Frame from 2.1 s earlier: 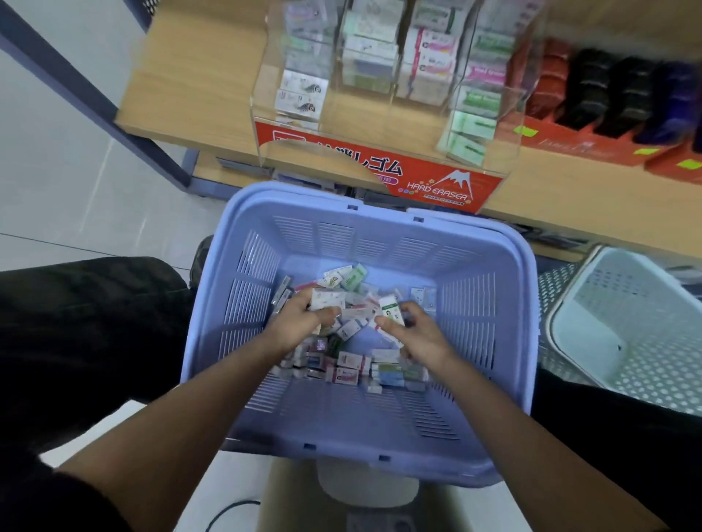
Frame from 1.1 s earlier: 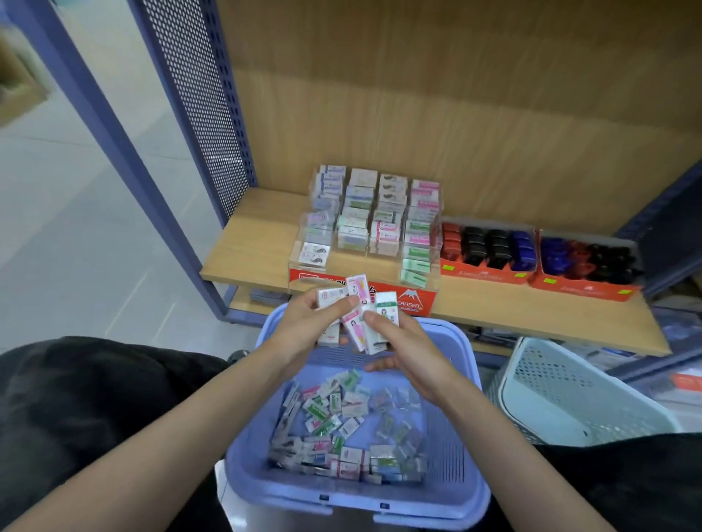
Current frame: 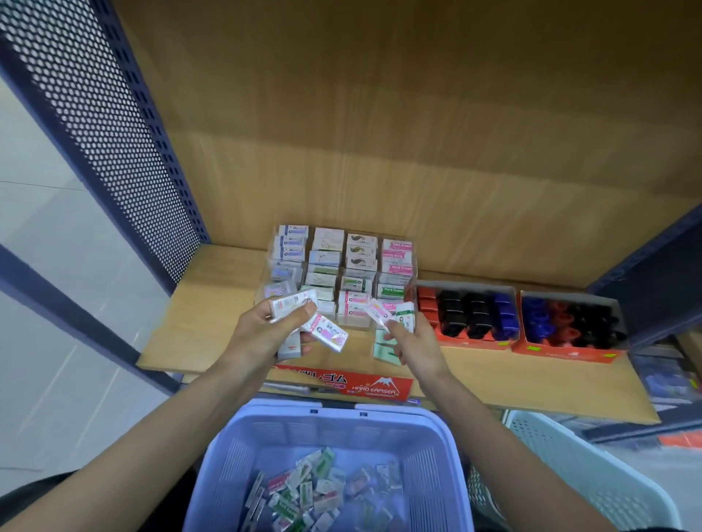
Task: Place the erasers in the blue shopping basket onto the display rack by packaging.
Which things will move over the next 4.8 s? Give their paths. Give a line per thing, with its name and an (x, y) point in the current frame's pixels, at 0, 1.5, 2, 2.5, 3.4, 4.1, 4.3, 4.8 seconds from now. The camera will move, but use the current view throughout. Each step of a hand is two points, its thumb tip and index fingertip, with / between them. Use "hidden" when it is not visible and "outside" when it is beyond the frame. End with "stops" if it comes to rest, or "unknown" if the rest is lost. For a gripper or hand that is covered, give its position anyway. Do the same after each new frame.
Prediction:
white eraser with green stripe: (404, 317) (385, 312) (381, 319) (376, 302) hidden (371, 288) (368, 285) (357, 294)
white eraser with green stripe: (380, 314) (359, 313) (357, 316) (349, 310) (357, 282) (352, 278) stops
white eraser with pink stripe: (328, 332) (319, 313) (314, 316) (317, 315) (318, 318) (318, 320) (316, 319) (314, 314)
white eraser with brown animal picture: (293, 304) (279, 295) (275, 299) (278, 297) (280, 299) (280, 302) (277, 301) (276, 297)
left hand: (314, 307)/(312, 304) (299, 292)/(299, 290) (294, 294)/(294, 294) (298, 293)/(298, 291) (298, 294)/(301, 297) (300, 298)/(299, 301) (297, 297)/(297, 299) (292, 293)/(296, 294)
right hand: (390, 321)/(391, 312) (367, 324)/(365, 302) (359, 330)/(357, 312) (356, 304)/(343, 308) (352, 286)/(354, 275) (374, 290)/(367, 291) (372, 280)/(380, 278) (364, 278)/(375, 278)

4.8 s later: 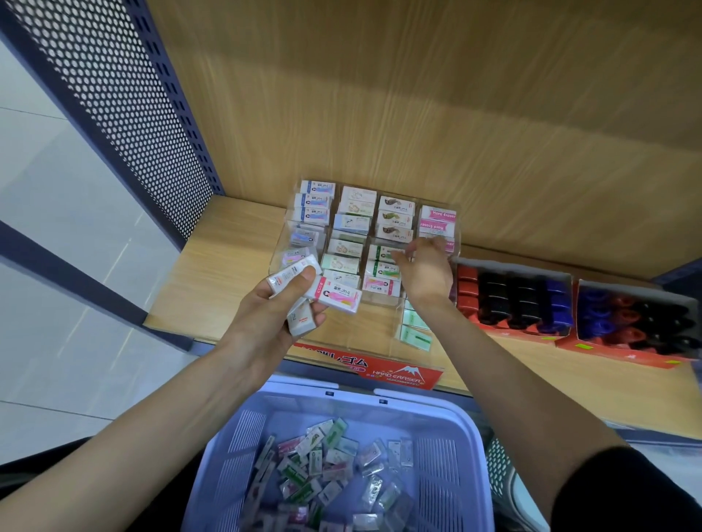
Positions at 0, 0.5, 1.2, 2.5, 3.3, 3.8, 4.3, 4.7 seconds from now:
white eraser with pink stripe: (338, 294) (347, 306) (397, 303) (389, 250) stops
white eraser with brown animal picture: (294, 273) (300, 284) (324, 304) (348, 300) (319, 348) (290, 303) (283, 318) (283, 326)
white eraser with orange animal picture: (301, 318) (309, 329) (311, 331) (338, 336) (282, 372) (217, 369) (216, 361) (232, 353)
left hand: (314, 271)/(318, 270) (317, 273)/(331, 280) (324, 277)/(341, 287) (333, 281)/(358, 323) (315, 330)/(316, 337) (226, 316)/(244, 334) (222, 308)/(241, 325) (222, 334)/(247, 321)
right hand: (396, 251)/(408, 252) (336, 316)/(341, 292) (385, 309)/(392, 288) (350, 310)/(350, 279) (309, 364)/(308, 330) (282, 313)/(292, 292) (280, 325)/(290, 312) (298, 324)/(283, 320)

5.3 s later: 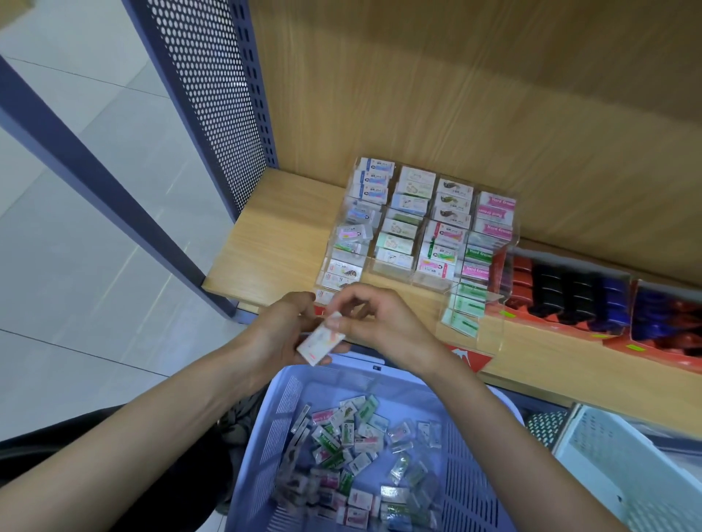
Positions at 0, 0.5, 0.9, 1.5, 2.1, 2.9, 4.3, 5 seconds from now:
white eraser with orange animal picture: (321, 340) (336, 288) (338, 277) (341, 285) stops
pale pinkish-white eraser: hidden hidden hidden hidden hidden hidden (390, 481) (392, 456)
mint green eraser: hidden hidden hidden hidden hidden (372, 423) (470, 510) (483, 469)
light blue eraser: hidden hidden hidden hidden hidden hidden outside (459, 489)
white eraser with green animal picture: hidden hidden hidden hidden hidden hidden (328, 468) (322, 446)
left hand: (317, 313)/(335, 312) (313, 291)/(303, 289) (307, 307)/(309, 304) (340, 425)/(342, 418) (373, 443)/(350, 391) (353, 428)/(348, 417) (370, 447)/(383, 437) (387, 432)/(385, 425)
right hand: (327, 324)/(328, 314) (343, 299)/(343, 275) (354, 282)/(355, 283) (401, 413)/(389, 400) (379, 456)/(376, 403) (356, 441)/(369, 425) (419, 510)/(407, 494) (419, 451)/(413, 410)

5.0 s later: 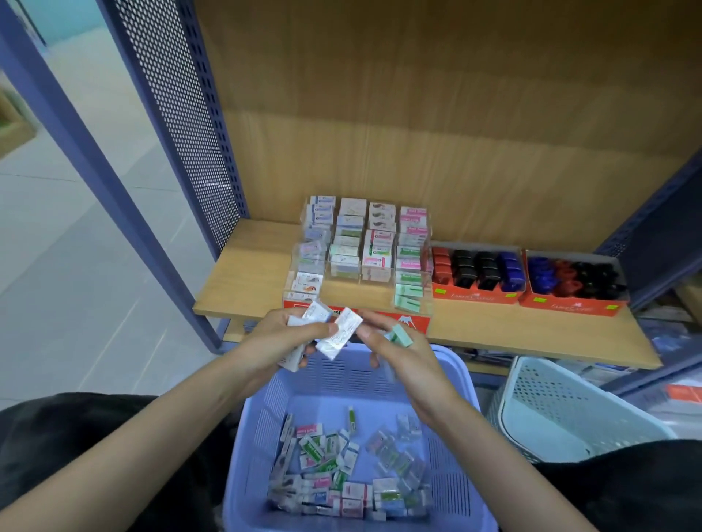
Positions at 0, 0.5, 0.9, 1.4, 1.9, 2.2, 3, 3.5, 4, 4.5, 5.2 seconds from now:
pale pinkish-white eraser: (339, 333) (346, 276) (351, 239) stops
mint green eraser: (400, 336) (386, 266) (369, 236) (355, 242) (335, 248) (319, 242) (330, 234) (364, 236) (391, 249) (411, 272) (418, 299)
light blue eraser: (388, 353) (375, 273) hidden hidden hidden hidden (323, 252) (332, 268) (353, 259) (380, 285) (403, 309)
white eraser with pale blue edge: (316, 314) (316, 250) (302, 242) (309, 240) (304, 253) (281, 252) (282, 243) (306, 242) (311, 238) (349, 268) (361, 271)
white eraser with green animal picture: (294, 346) (302, 272) (292, 253) (293, 253) (286, 263) (264, 264) (268, 256) (290, 258) (310, 266) (335, 279) (348, 281)
left hand: (337, 328)/(336, 327) (340, 253)/(336, 266) (316, 253)/(310, 247) (319, 247)/(313, 242) (313, 259)/(308, 251) (291, 259)/(288, 251) (299, 245)/(291, 244) (322, 250)/(310, 245) (332, 239)/(328, 241) (365, 277)/(359, 276) (374, 275)/(369, 275)
right hand: (356, 329)/(352, 312) (355, 281)/(361, 270) (357, 243)/(366, 235) (364, 264)/(368, 250) (327, 260)/(322, 250) (321, 251)/(316, 235) (312, 263)/(313, 239) (351, 254)/(352, 253) (370, 264)/(367, 254) (391, 286)/(388, 274) (420, 309)/(414, 296)

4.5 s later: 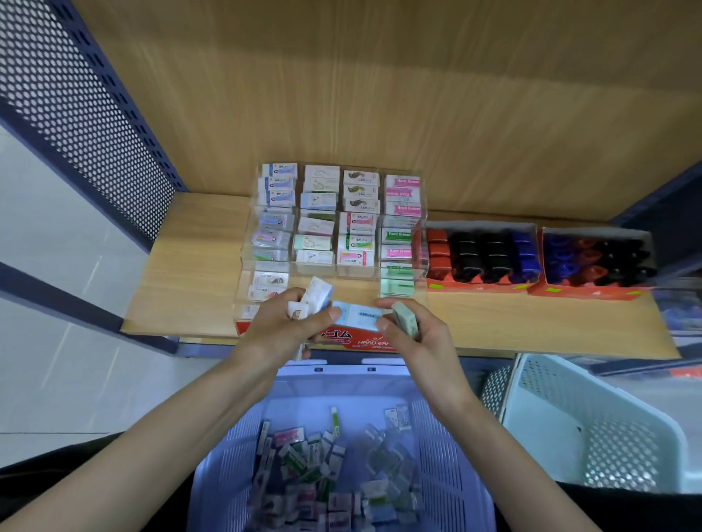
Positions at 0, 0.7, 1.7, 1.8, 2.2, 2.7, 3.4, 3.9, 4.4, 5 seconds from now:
mint green eraser: (405, 319) (409, 318) (393, 292) (393, 292) (396, 297) (392, 305) stops
light blue eraser: (360, 317) (391, 319) stops
white eraser with pale blue edge: (316, 295) (333, 291) (325, 288) (323, 288) (322, 290) (343, 299) (362, 317) (360, 297) (317, 221) (312, 222)
white eraser with green animal picture: (297, 314) (315, 309) (306, 306) (304, 306) (303, 308) (321, 318) (310, 330) (298, 325) (284, 302) (283, 287)
left hand: (339, 308)/(330, 305) (352, 298)/(346, 294) (344, 296)/(338, 294) (342, 297)/(335, 295) (342, 298)/(334, 296) (354, 323)/(354, 310) (345, 318)/(341, 308) (330, 308)/(324, 306) (275, 290)/(284, 285) (267, 292)/(266, 279)
right hand: (376, 320)/(371, 306) (412, 322)/(404, 302) (408, 324)/(411, 294) (407, 319)/(415, 293) (432, 332)/(416, 323) (390, 292)/(379, 285) (368, 328)/(381, 302) (370, 310)/(375, 293) (329, 241)/(343, 232) (303, 292)/(293, 269)

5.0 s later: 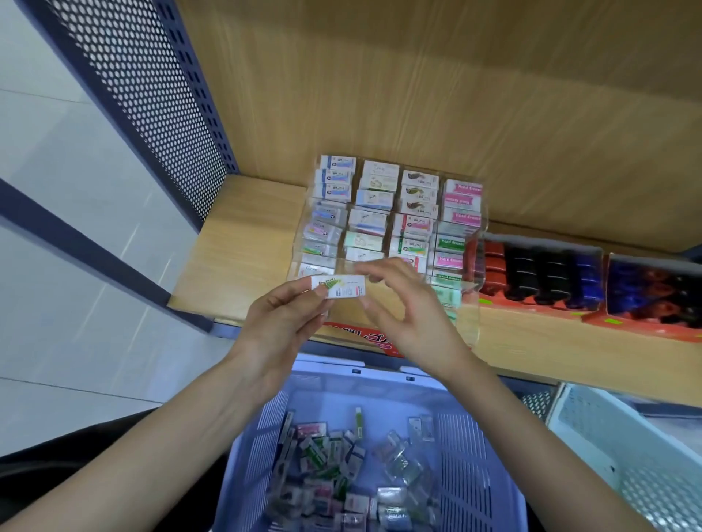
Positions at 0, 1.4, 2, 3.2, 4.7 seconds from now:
white eraser with green animal picture: (338, 286) (311, 277) (310, 284) stops
white eraser with lime green side: (359, 422) (359, 422) (359, 422) (372, 440) (346, 502)
left hand: (324, 290)/(322, 276) (276, 338)/(284, 329) (308, 398)/(312, 400) (323, 474)/(317, 459) outside/(339, 456)
right hand: (362, 295)/(353, 270) (325, 278)/(322, 275) (383, 351)/(372, 345) (380, 438)/(376, 423) (370, 488)/(368, 473)

